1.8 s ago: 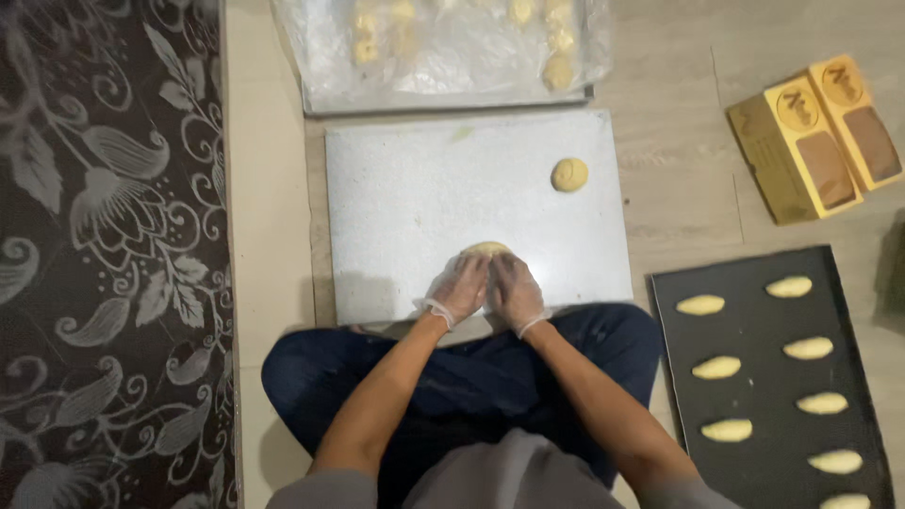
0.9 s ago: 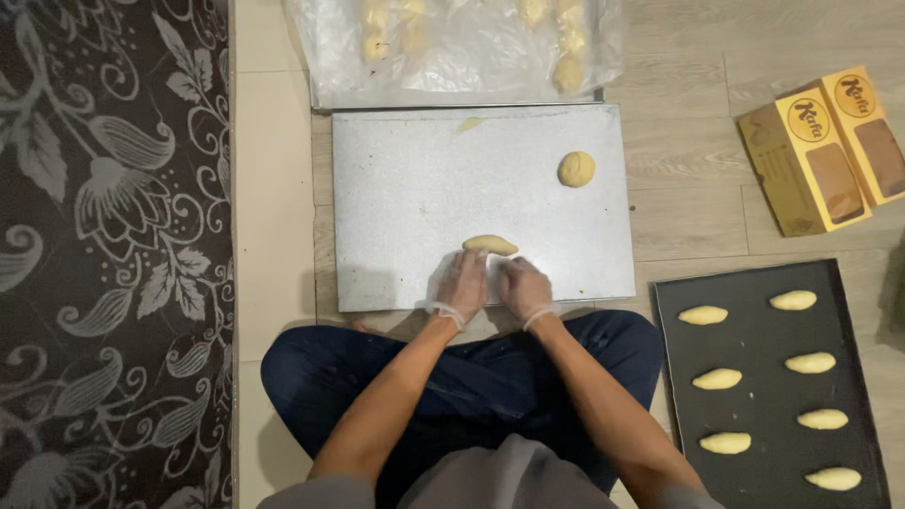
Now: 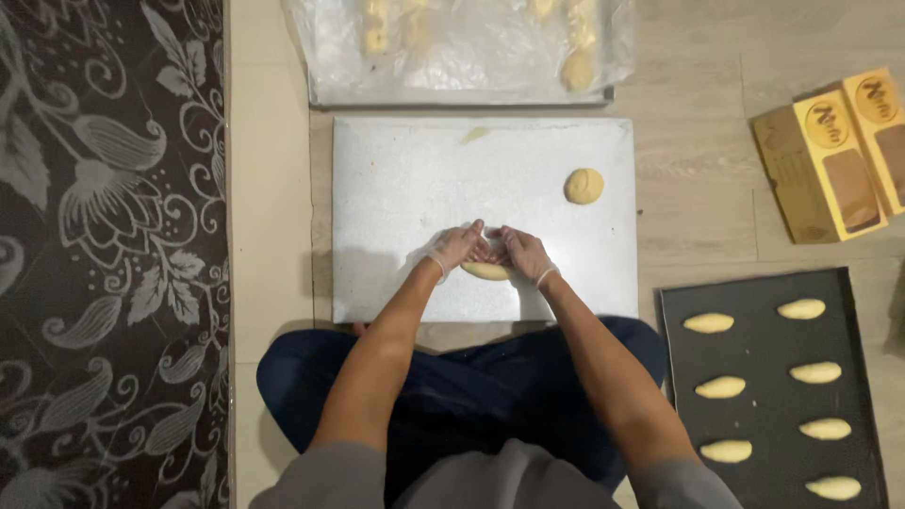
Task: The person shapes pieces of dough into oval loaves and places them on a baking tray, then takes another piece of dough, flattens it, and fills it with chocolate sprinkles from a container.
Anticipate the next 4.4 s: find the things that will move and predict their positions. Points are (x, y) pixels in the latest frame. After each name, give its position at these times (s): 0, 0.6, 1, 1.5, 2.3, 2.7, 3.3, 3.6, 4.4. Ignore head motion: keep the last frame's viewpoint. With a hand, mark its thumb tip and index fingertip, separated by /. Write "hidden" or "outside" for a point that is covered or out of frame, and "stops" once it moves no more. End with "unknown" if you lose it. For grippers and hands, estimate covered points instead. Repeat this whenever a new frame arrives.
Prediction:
pale yellow dough piece: (486, 269) (488, 262) (491, 265) (491, 263) (491, 260) (492, 270) (492, 260) (493, 259) (520, 257)
left hand: (496, 222)/(497, 251) (493, 296)/(486, 252) (492, 286)/(495, 267) (482, 286)/(480, 264) (492, 286)/(493, 256) (487, 288)/(490, 265) (471, 256)/(464, 250) (467, 256)/(465, 242) (532, 276)/(522, 252)
right hand: (494, 229)/(488, 233) (500, 294)/(500, 255) (484, 283)/(490, 256) (499, 290)/(504, 262) (485, 283)/(491, 255) (497, 293)/(502, 263) (520, 275)/(528, 260) (526, 277)/(534, 258) (542, 309)/(545, 286)

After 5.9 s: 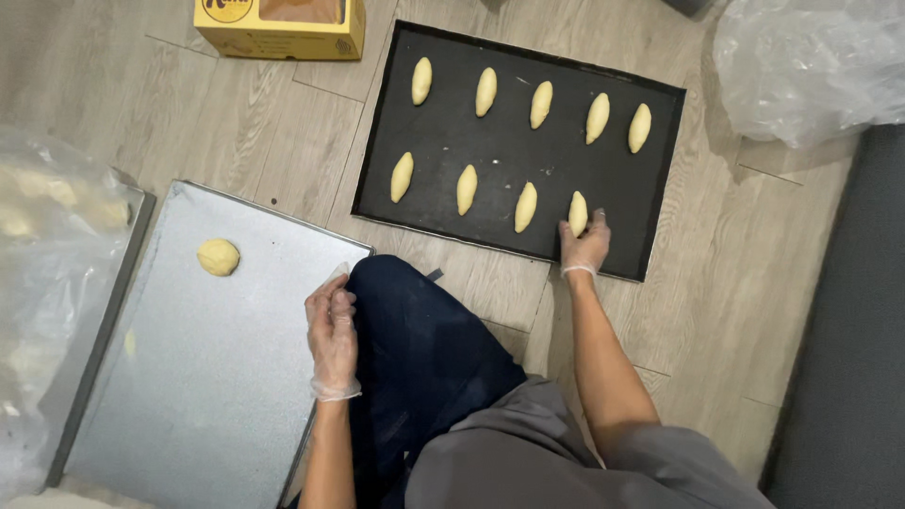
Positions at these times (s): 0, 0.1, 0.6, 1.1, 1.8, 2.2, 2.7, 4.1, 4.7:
pale yellow dough piece: (218, 256) (218, 256) (218, 256) (218, 256) (218, 256) (218, 256) (218, 256) (218, 256) (220, 305)
left hand: (340, 297)/(353, 296) (347, 297)/(354, 289) (336, 305)/(343, 295) (329, 314)/(337, 302) (294, 341)/(222, 348) (284, 365)/(238, 372) (286, 368)/(242, 374) (292, 364)/(246, 370) (292, 364)/(253, 366)
right hand: (567, 222)/(605, 207) (566, 222)/(592, 208) (585, 210)/(592, 206) (564, 233)/(600, 204) (551, 203)/(579, 180) (465, 158)/(472, 146) (462, 169)/(479, 161) (425, 177)/(425, 175) (227, 323)/(231, 298)

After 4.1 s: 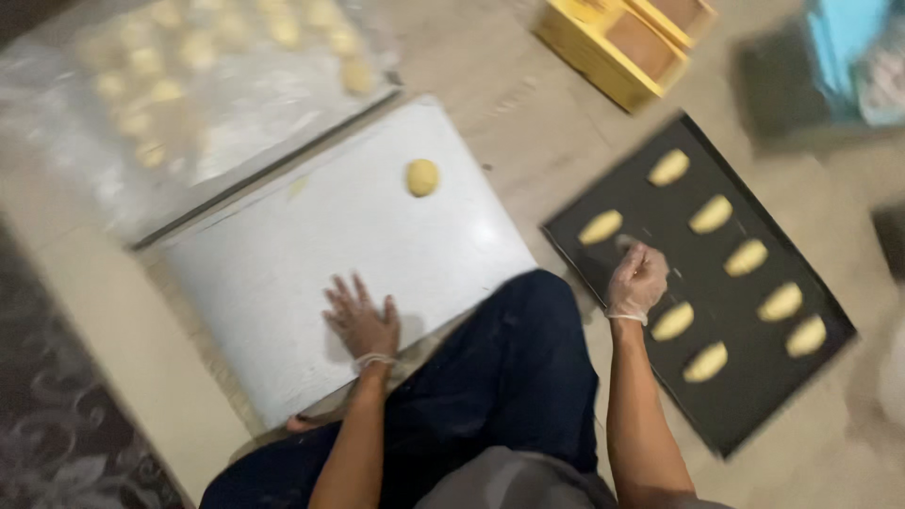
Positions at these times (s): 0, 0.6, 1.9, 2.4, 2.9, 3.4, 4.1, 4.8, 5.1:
pale yellow dough piece: (421, 177) (397, 217) (401, 317) (417, 313) (393, 343) (383, 336) (370, 282) (376, 270) (373, 269)
left hand: (392, 303)/(354, 279) (397, 303)/(362, 281) (367, 290)/(388, 305) (364, 283)/(406, 309) (408, 351)/(403, 326) (382, 333)/(383, 318) (366, 295)/(360, 290) (398, 307)/(373, 285) (403, 313)/(390, 286)
right hand: (635, 246)/(631, 243) (385, 234)/(393, 215) (415, 273)/(389, 299) (418, 272)/(409, 305) (402, 338)/(396, 304) (388, 328)/(389, 317) (391, 278)/(393, 268) (397, 312)/(407, 281) (401, 317)/(384, 285)

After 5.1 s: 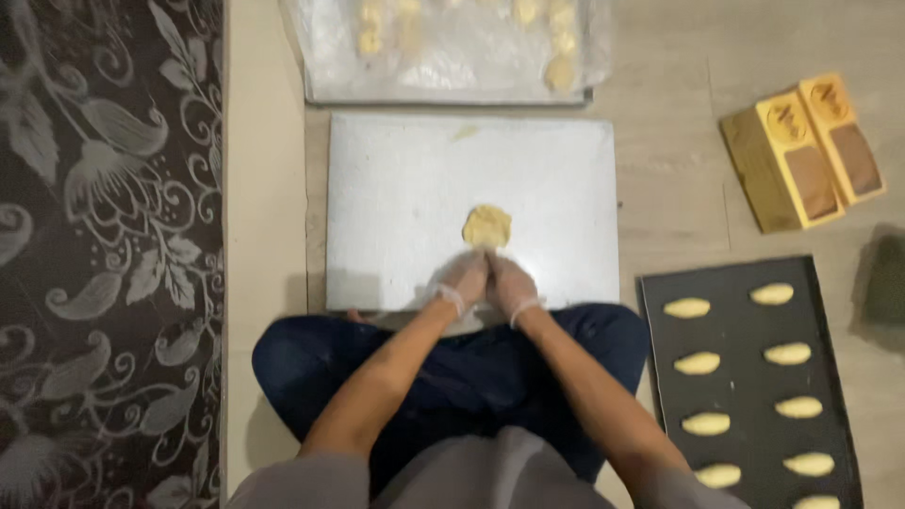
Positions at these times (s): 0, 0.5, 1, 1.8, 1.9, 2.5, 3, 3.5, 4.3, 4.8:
left hand: (492, 276)/(492, 249) (476, 278)/(479, 260) (484, 280)/(486, 257) (521, 293)/(505, 271) (506, 261)/(497, 235) (495, 257)/(498, 234) (494, 254)/(497, 229) (492, 253)/(497, 230) (490, 274)/(494, 247) (491, 286)/(498, 254)
right hand: (486, 279)/(487, 246) (503, 288)/(502, 262) (497, 284)/(491, 260) (480, 319)/(489, 253) (501, 268)/(505, 235) (487, 255)/(488, 227) (493, 252)/(493, 231) (496, 254)/(496, 231) (488, 273)/(487, 247) (489, 281)/(486, 252)

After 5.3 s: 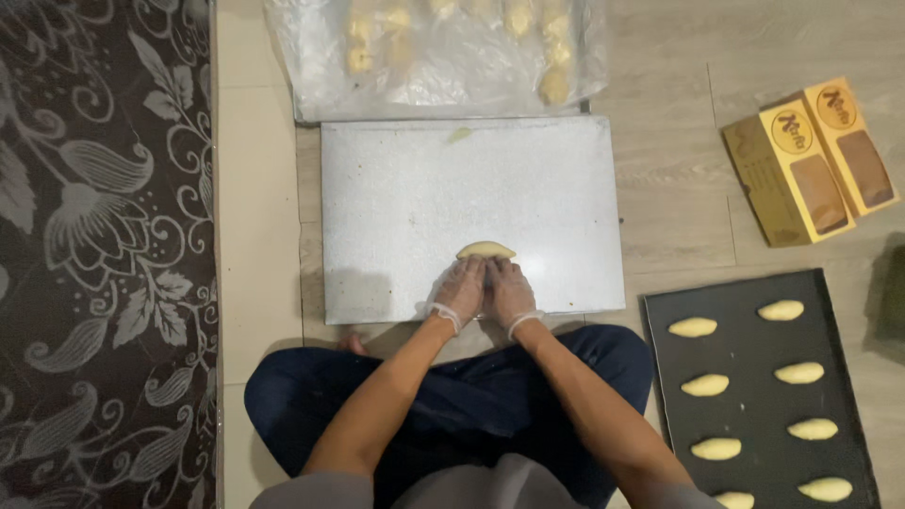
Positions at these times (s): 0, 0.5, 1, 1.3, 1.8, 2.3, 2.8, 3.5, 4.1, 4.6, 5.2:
pale yellow dough piece: (485, 250) (486, 245) (481, 281) (479, 269) (484, 267) (488, 269) (486, 267) (485, 268) (486, 269) (489, 269) (479, 269)
left hand: (483, 284)/(490, 257) (465, 200)/(482, 212) (499, 245)/(493, 276) (497, 310)/(495, 283) (484, 279)/(486, 266) (476, 277)/(470, 267) (469, 272)/(463, 270) (481, 292)/(484, 268) (465, 280)/(459, 270) (491, 296)/(490, 262) (446, 257)/(427, 234)
right hand: (483, 290)/(482, 258) (512, 233)/(504, 221) (486, 255)/(482, 252) (510, 305)/(506, 265) (481, 287)/(484, 255) (503, 290)/(510, 260) (515, 280)/(508, 264) (488, 287)/(489, 260) (507, 282)/(509, 265) (489, 287)/(492, 262) (494, 302)/(500, 254)

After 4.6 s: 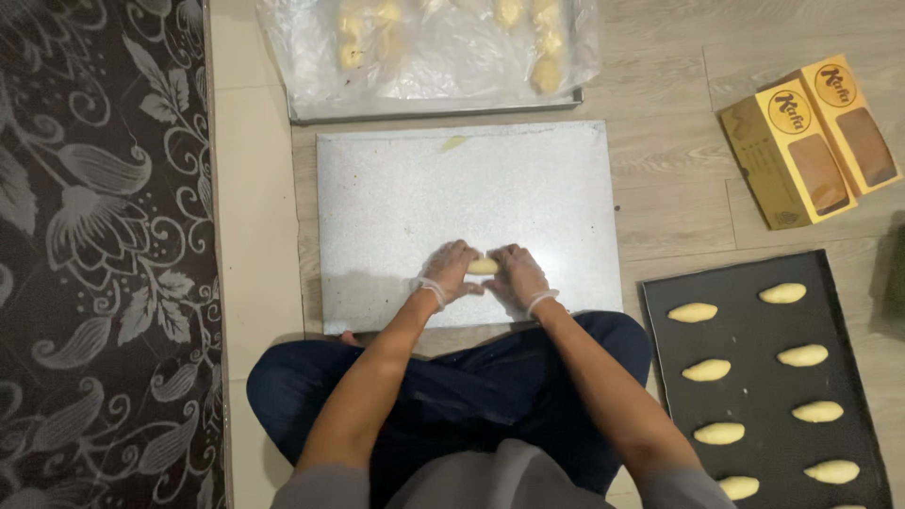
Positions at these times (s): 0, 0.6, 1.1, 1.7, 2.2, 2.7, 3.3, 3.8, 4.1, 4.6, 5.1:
pale yellow dough piece: (484, 266) (474, 266) (469, 264) (469, 218) (892, 492) outside outside hidden hidden hidden hidden
left hand: (487, 293)/(485, 259) (440, 256)/(421, 234) (434, 294)/(416, 248) (336, 364)/(285, 348) (379, 299)/(345, 258) (421, 282)/(398, 233) (429, 276)/(402, 239) (452, 251)/(433, 219) (449, 244)/(431, 213) (595, 101)/(591, 76) (624, 76)/(604, 48)
right hand: (485, 284)/(487, 259) (490, 298)/(495, 250) (469, 279)/(466, 263) (477, 243)/(472, 217) (851, 474)/(867, 483) outside (804, 427)/(814, 427) (522, 195)/(538, 167) (499, 197)/(516, 170) (595, 131)/(592, 121) unknown

